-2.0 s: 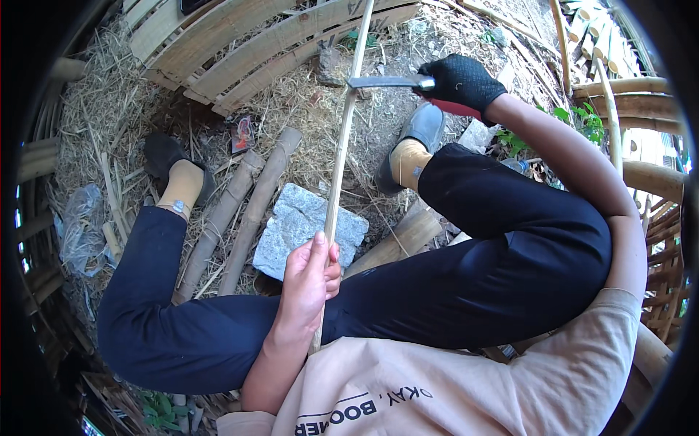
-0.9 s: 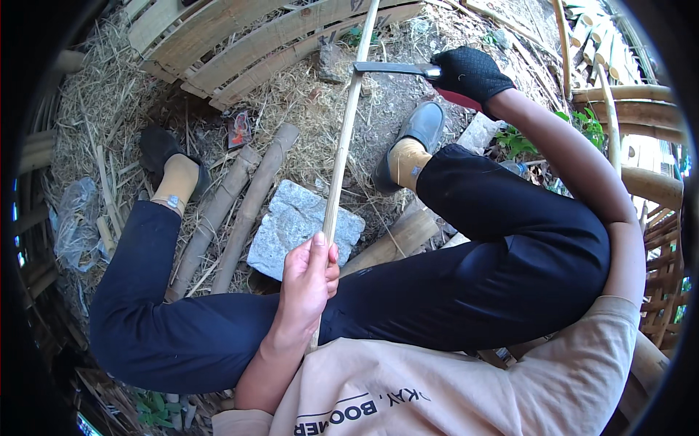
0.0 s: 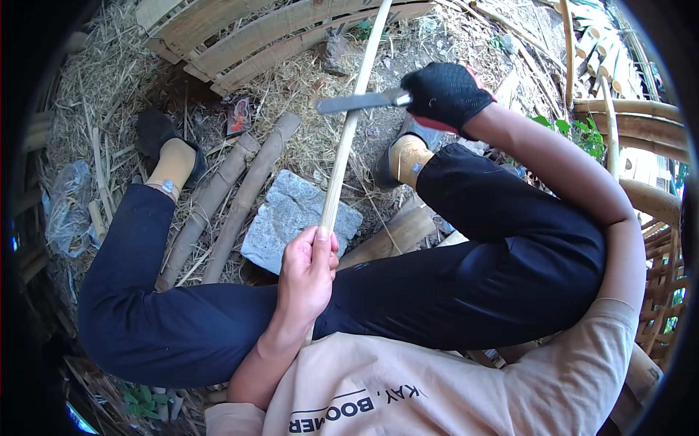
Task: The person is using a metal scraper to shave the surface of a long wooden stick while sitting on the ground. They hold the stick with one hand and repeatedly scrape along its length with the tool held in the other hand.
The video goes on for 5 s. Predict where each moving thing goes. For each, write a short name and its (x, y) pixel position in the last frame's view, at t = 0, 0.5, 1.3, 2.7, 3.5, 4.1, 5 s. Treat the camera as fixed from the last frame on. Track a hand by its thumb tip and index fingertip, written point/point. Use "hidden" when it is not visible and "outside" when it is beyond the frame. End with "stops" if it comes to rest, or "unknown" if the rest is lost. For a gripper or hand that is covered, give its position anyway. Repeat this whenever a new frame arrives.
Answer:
metal scraper knife: (393, 98) (408, 119) (407, 92) (395, 126) (400, 115) (384, 128) (384, 142)
right hand: (416, 103)/(414, 101) (414, 129)/(415, 112) (424, 91)/(425, 82) (416, 126)/(407, 113) (411, 123)/(411, 113) (414, 123)/(409, 120) (418, 136)/(412, 133)

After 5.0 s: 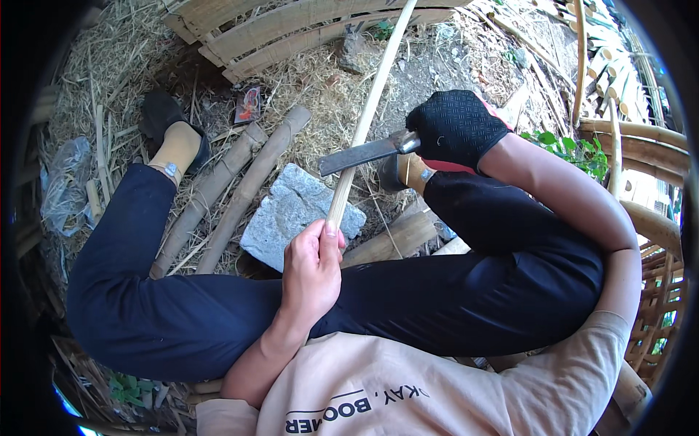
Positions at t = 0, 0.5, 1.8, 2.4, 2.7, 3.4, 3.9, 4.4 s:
long thin bamboo stick: (352, 161) (353, 161) (360, 152) stops
metal scraper knife: (395, 144) (430, 92) (448, 74) (387, 162) (391, 156) (406, 146) (395, 147) (416, 105)
right hand: (430, 141)/(423, 138) (447, 100)/(447, 97) (450, 86)/(457, 82) (411, 171)/(407, 152) (413, 154)/(407, 139) (417, 152)/(418, 139) (415, 143)/(415, 132) (436, 109)/(435, 102)

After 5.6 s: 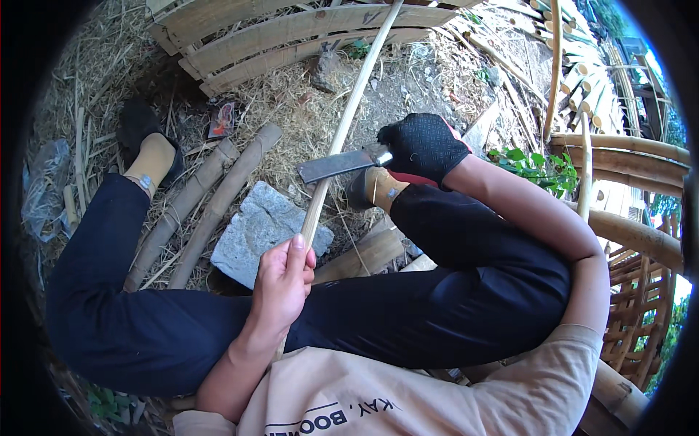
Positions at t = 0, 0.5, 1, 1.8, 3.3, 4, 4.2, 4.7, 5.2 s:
long thin bamboo stick: (327, 172) (329, 169) (329, 171) (328, 168) (325, 172) (331, 172) (332, 171) (342, 176) (328, 171)
metal scraper knife: (371, 157) (425, 96) (364, 176) (414, 84) (409, 105) (371, 159) (389, 122) (440, 77) (395, 128)
right hand: (396, 157)/(391, 149) (427, 109)/(433, 105) (384, 183)/(382, 169) (422, 98)/(425, 93) (413, 115)/(418, 111) (383, 163)/(386, 154) (396, 135)/(397, 130) (437, 88)/(444, 87) (390, 142)/(397, 126)

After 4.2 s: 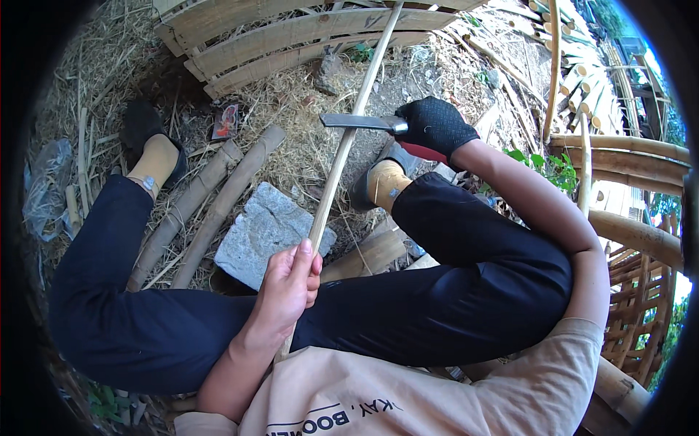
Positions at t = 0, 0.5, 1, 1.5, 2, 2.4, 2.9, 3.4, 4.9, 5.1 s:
long thin bamboo stick: (336, 171) (346, 175) (333, 171) (331, 173) (331, 172) (340, 171) (333, 172) (326, 173) (306, 183) (300, 171)
metal scraper knife: (391, 124) (441, 80) (397, 129) (392, 119) (416, 119) (419, 78) (394, 119) (377, 143) (342, 149) (333, 142)
left hand: (307, 238)/(315, 268) (309, 244)/(317, 276) (301, 233)/(313, 262) (303, 233)/(314, 261) (303, 234)/(315, 262) (307, 235)/(318, 263) (302, 233)/(313, 262) (297, 233)/(312, 261) (292, 196)/(304, 216) (283, 188)/(299, 207)
right hand: (398, 137)/(399, 132) (438, 91)/(445, 90) (392, 143)/(399, 128) (382, 129)/(390, 149) (426, 158)/(422, 172) (414, 132)/(417, 146) (412, 162)/(420, 166) (405, 143)/(405, 128) (370, 178)/(372, 160) (344, 176)/(358, 160)

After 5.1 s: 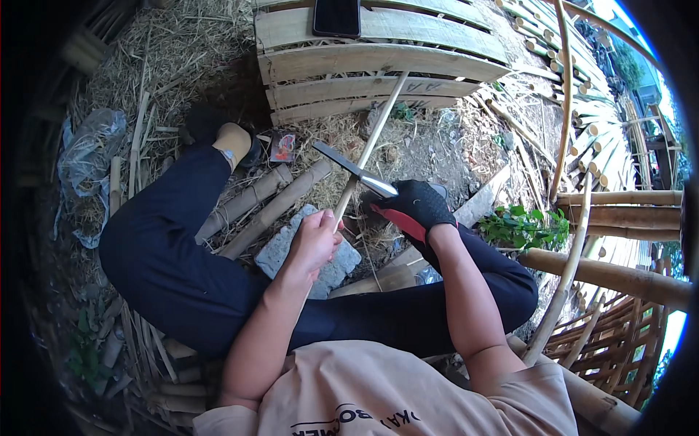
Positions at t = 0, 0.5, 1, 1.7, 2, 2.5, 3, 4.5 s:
long thin bamboo stick: (344, 201) (319, 199) (316, 204) (315, 202) (316, 202) (315, 202) (324, 200) (318, 195)
metal scraper knife: (371, 183) (344, 175) (350, 182) (345, 168) (376, 146) (344, 178) (368, 166) (352, 165)
left hand: (329, 211)/(339, 228) (310, 205)/(317, 221) (310, 204)/(316, 218) (305, 201)/(315, 219) (306, 202)/(315, 218) (310, 199)/(317, 213) (315, 202)/(325, 218) (309, 204)/(317, 222)
right hand: (377, 210)/(388, 200) (367, 195)/(368, 192) (368, 196)/(371, 189) (368, 181)/(367, 177) (387, 165)/(388, 162) (351, 201)/(363, 191) (377, 182)/(383, 171) (372, 167)/(371, 162)

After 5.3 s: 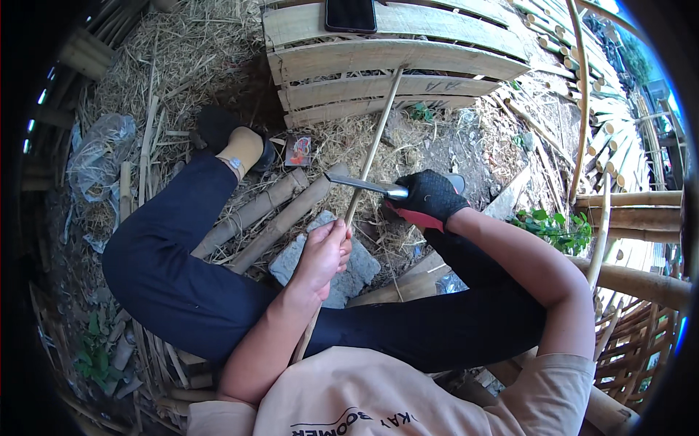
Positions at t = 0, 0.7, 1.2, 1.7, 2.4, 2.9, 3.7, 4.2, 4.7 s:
metal scraper knife: (389, 191) (403, 144) (400, 182) (384, 193) (395, 177) (438, 133) (382, 194) (424, 148) (387, 192)
right hand: (395, 203)/(401, 195) (419, 158)/(422, 155) (405, 191)/(412, 182) (405, 201)/(406, 196) (417, 179)/(416, 174) (446, 147)/(449, 143) (410, 196)/(408, 191) (441, 158)/(442, 156) (408, 203)/(411, 194)

